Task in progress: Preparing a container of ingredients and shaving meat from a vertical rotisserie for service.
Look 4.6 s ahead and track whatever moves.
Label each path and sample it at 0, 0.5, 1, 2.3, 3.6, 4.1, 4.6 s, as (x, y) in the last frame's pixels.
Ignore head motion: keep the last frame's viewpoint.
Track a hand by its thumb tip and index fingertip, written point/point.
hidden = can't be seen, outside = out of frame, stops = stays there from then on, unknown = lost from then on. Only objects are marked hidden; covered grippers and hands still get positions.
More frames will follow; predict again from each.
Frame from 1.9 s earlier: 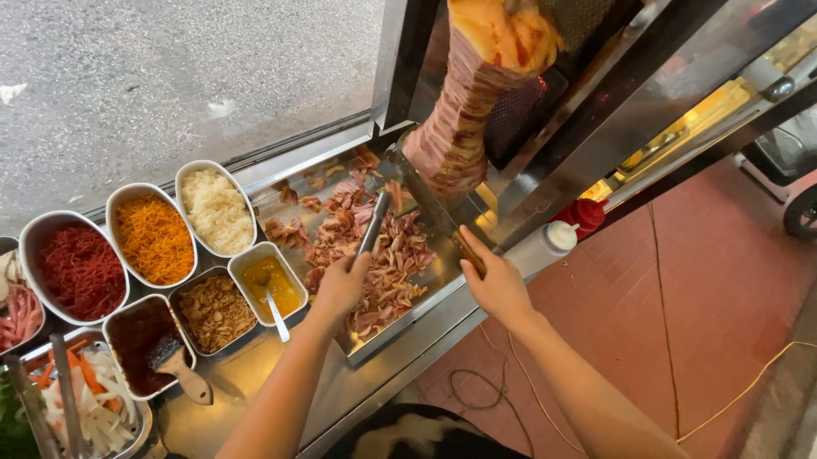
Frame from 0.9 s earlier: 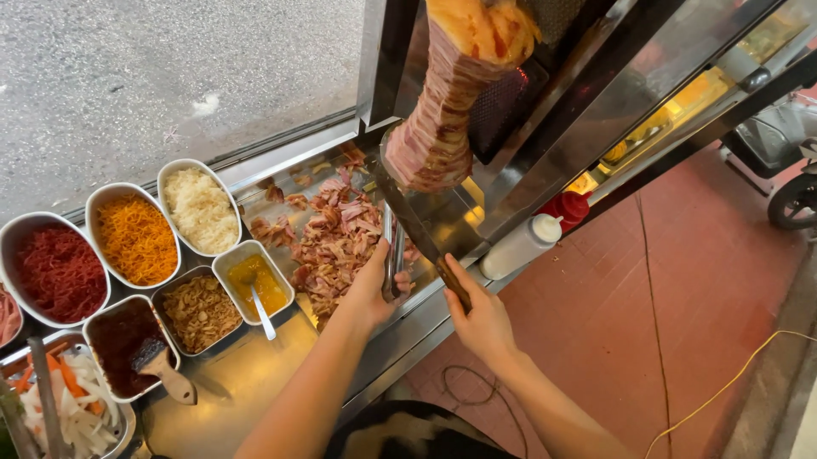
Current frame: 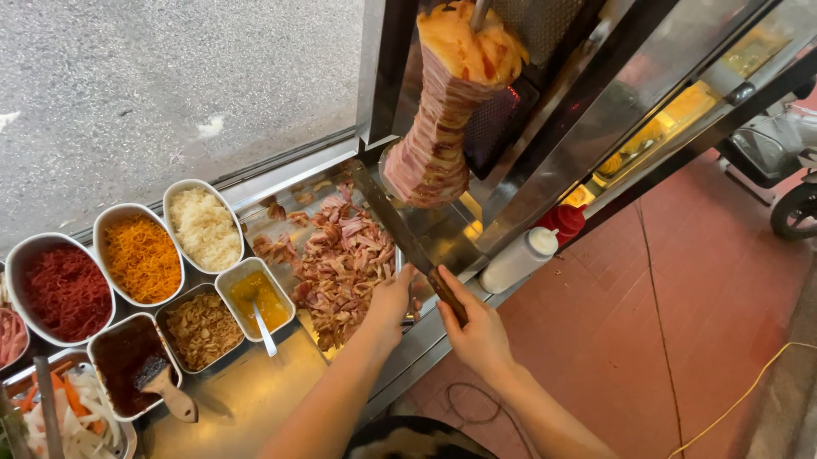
long carving knife with wooden handle: (407, 242) (439, 188) (476, 124) (453, 96) (441, 86) (448, 118) (446, 127)
metal tongs: (403, 278) (399, 233) (377, 202) stops
left hand: (409, 264)/(415, 278) (403, 259)/(413, 259) (376, 230)/(380, 230) (376, 229)/(384, 234) (377, 234)/(382, 244) (372, 238)/(377, 242) (374, 235)/(378, 238)
right hand: (440, 306)/(438, 268) (471, 273)/(482, 232) (507, 209)/(516, 177) (487, 181)/(487, 150) (476, 166)/(476, 133) (474, 190)/(478, 155) (467, 202)/(473, 166)

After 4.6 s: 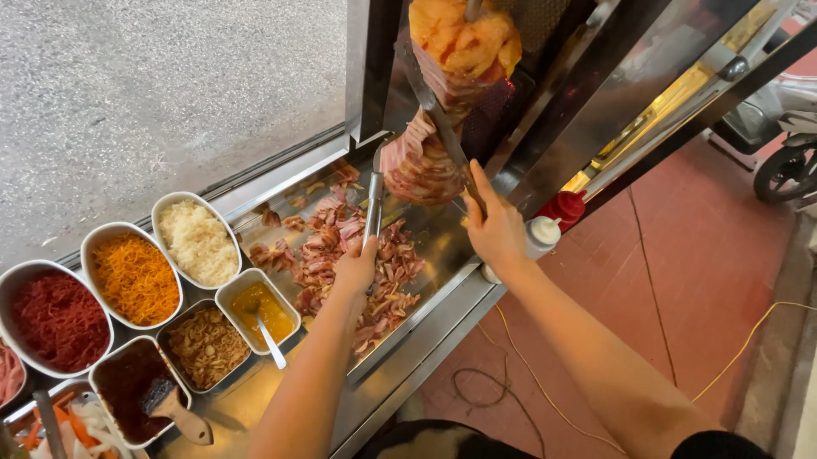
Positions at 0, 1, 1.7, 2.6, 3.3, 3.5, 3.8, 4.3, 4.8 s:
long carving knife with wooden handle: (440, 124) (426, 160) (428, 216) (414, 197) (423, 217) (419, 213) (421, 219) (394, 174) (402, 232)
metal tongs: (374, 207) (375, 206) (375, 206) (375, 218) (374, 219) (375, 219) (371, 220) (366, 218) (341, 244)
left hand: (371, 237)/(375, 240) (373, 240)/(376, 240) (372, 238)/(378, 240) (373, 238)/(378, 240) (376, 248)/(378, 252) (376, 251)/(381, 253) (372, 251)/(375, 249) (373, 245)/(369, 242) (345, 278)/(328, 272)
right hand: (466, 200)/(470, 162) (446, 232)/(453, 194) (444, 278)/(451, 242) (432, 254)/(436, 217) (453, 276)/(452, 237) (446, 273)/(446, 234) (452, 277)/(450, 238) (416, 229)/(417, 191) (443, 282)/(432, 247)

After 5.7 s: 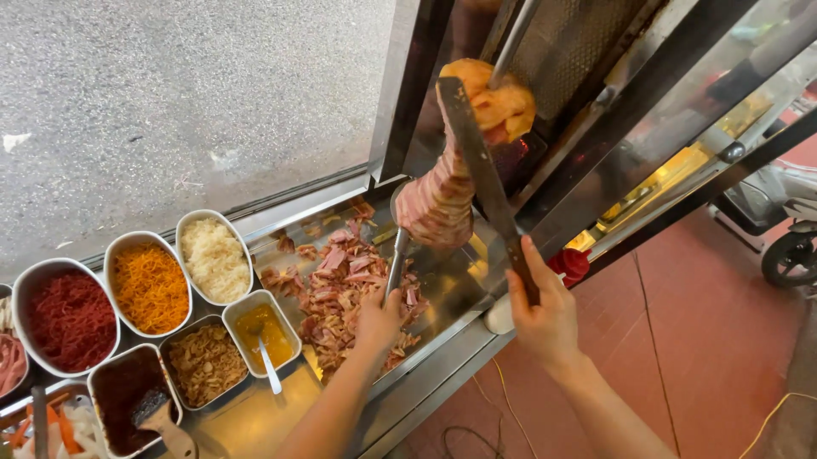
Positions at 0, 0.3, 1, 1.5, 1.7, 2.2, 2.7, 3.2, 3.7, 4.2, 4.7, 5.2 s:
long carving knife with wooden handle: (488, 187) (493, 170) (475, 164) (475, 181) (452, 130) (457, 150) (460, 165) (454, 175) (448, 182) (437, 204) (429, 205) (424, 216)
left hand: (399, 292)/(394, 290) (389, 281)/(385, 276) stops
right hand: (508, 272)/(523, 236) (517, 250)/(526, 218) (501, 240)/(502, 212) (497, 251)/(499, 224) (486, 211)/(485, 182) (485, 225)/(487, 195) (485, 237)/(487, 207) (473, 247)/(480, 211) (463, 250)/(471, 215) (451, 268)/(459, 234) (441, 266)/(449, 230) (439, 275)/(445, 240)

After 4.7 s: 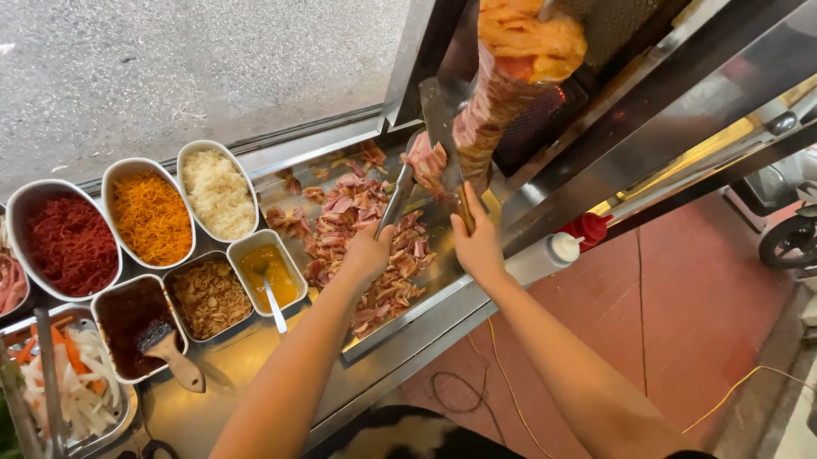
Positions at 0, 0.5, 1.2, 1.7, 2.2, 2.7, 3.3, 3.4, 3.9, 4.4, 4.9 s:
long carving knife with wooden handle: (447, 153) (440, 164) (434, 178) (433, 177) (420, 219) (456, 183) (526, 135) (520, 125) (503, 97) (491, 70) (487, 32)
metal tongs: (394, 201) (394, 199) (393, 198) (394, 197) (343, 215) (419, 234) (395, 203) (393, 203) (394, 203) (422, 250) (398, 203)
left hand: (392, 230)/(392, 229) (393, 230)/(391, 228) (392, 226)/(389, 226) (393, 230)/(389, 228) (341, 249)/(321, 230) (419, 260)/(422, 271) (391, 229)/(394, 236) (391, 231)/(391, 233) (391, 233)/(389, 232) (413, 273)/(420, 280) (398, 231)/(393, 231)
right hand: (453, 219)/(465, 182) (450, 227)/(460, 191) (447, 239)/(452, 201) (448, 236)/(453, 199) (446, 276)/(443, 233) (476, 266)/(487, 225) (539, 225)/(556, 192) (536, 216)/(550, 182) (519, 187)/(525, 155) (514, 170)/(521, 134) (505, 138)/(511, 101)

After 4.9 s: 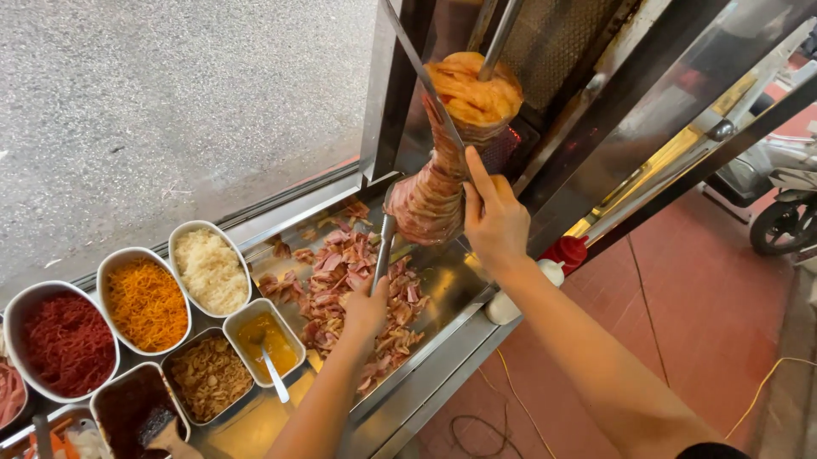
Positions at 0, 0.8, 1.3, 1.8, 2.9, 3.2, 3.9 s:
long carving knife with wooden handle: (434, 96) (451, 149) (453, 156) (453, 167) (459, 228) (448, 216) (442, 258)
right hand: (467, 183)/(466, 151) (484, 226)/(484, 197) (480, 228)/(483, 197) (476, 238)/(480, 205) (473, 291)/(481, 255) (454, 277)/(462, 239) (459, 322)/(465, 284)

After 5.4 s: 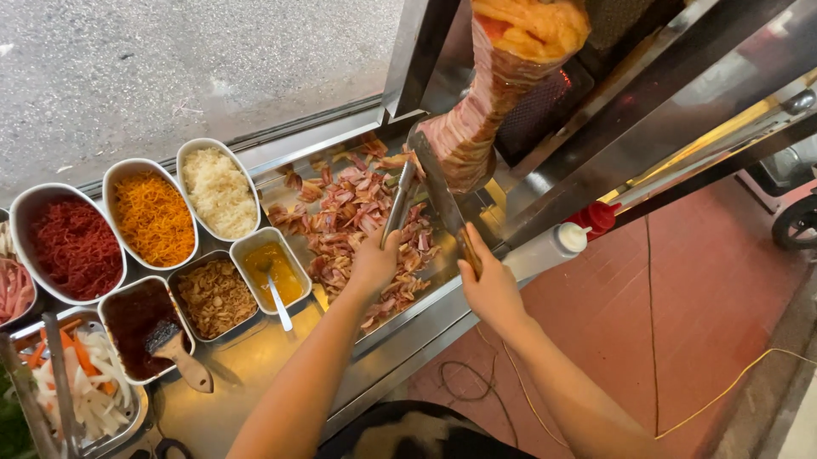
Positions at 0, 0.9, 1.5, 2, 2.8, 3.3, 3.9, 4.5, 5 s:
long carving knife with wooden handle: (446, 204) (430, 219) (466, 204) (457, 221) (426, 188) (455, 229) (528, 106) (516, 47) (503, 33)
metal tongs: (398, 204) (373, 219) (400, 227) (398, 216) (393, 223) (324, 248) (400, 198) stops
left hand: (399, 234)/(402, 238) (376, 247)/(369, 248) (391, 236)/(408, 268) (393, 237)/(397, 240) (390, 248)/(386, 243) (337, 259)/(328, 247) (400, 221)/(394, 217) (397, 222)/(389, 219) (395, 225)/(389, 218)
right hand: (458, 265)/(463, 223) (453, 272)/(452, 232) (482, 274)/(492, 233) (480, 282)/(482, 244) (452, 253)/(454, 216) (470, 297)/(479, 261) (528, 210)/(554, 172) (527, 154)/(547, 114) (518, 139)/(535, 98)

